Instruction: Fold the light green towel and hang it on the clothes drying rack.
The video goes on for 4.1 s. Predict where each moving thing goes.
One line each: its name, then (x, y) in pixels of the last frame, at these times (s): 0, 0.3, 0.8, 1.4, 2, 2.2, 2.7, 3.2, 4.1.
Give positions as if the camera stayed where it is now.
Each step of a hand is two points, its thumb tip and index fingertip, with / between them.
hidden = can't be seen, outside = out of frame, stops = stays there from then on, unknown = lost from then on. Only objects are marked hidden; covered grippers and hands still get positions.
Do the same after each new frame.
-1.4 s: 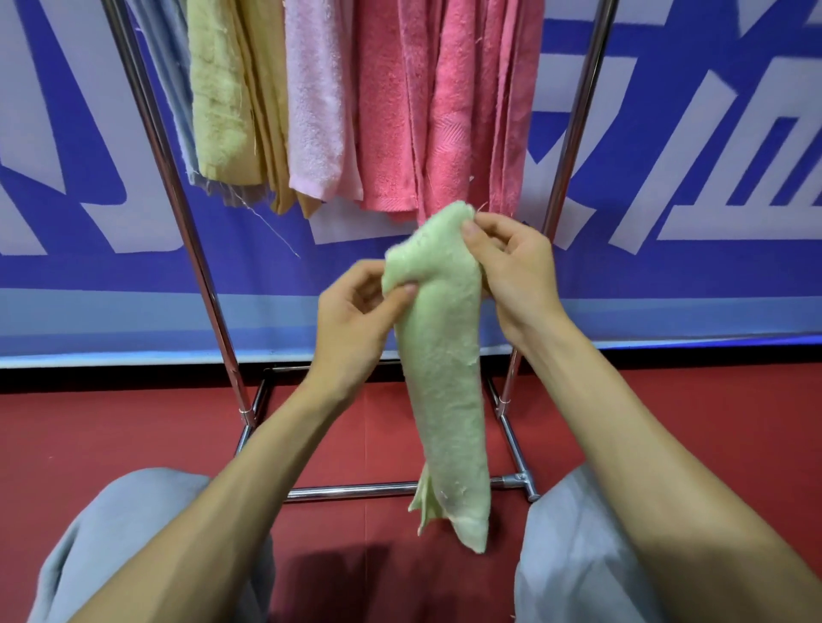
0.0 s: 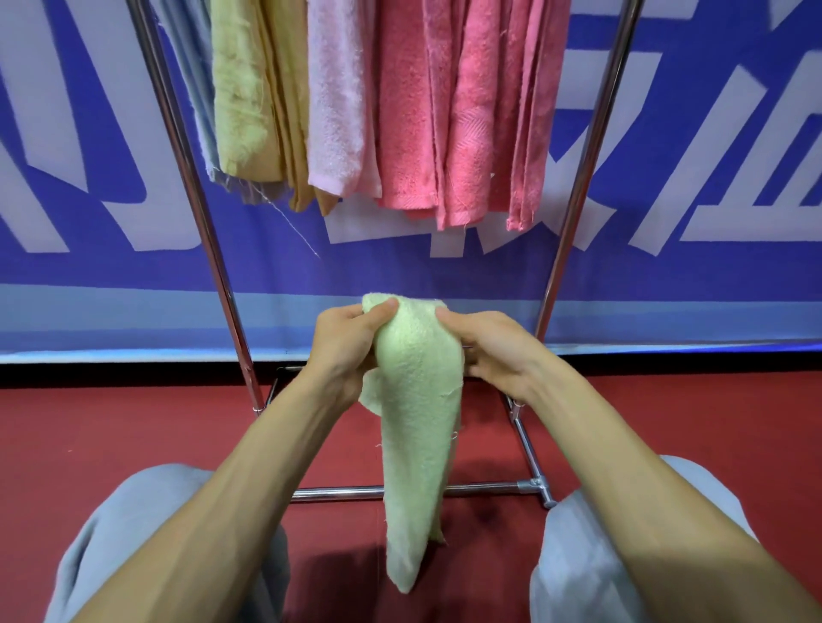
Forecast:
light green towel: (416, 417) (398, 420) (450, 409) (427, 418) (390, 399) (407, 379) (446, 423) (421, 371) (631, 142)
left hand: (398, 304)/(401, 323) (382, 301)/(386, 312) (411, 310)/(430, 336) (415, 308)/(431, 320) (352, 303)/(351, 305) (381, 294)/(379, 314) (419, 330)/(427, 329) (423, 274)/(439, 289) outside
right hand: (429, 313)/(420, 336) (420, 356)/(410, 346) (448, 296)/(440, 292) (461, 290)/(438, 322) (402, 349)/(396, 346) (421, 317)/(413, 314) (455, 311)/(448, 301) (492, 281)/(502, 311) outside

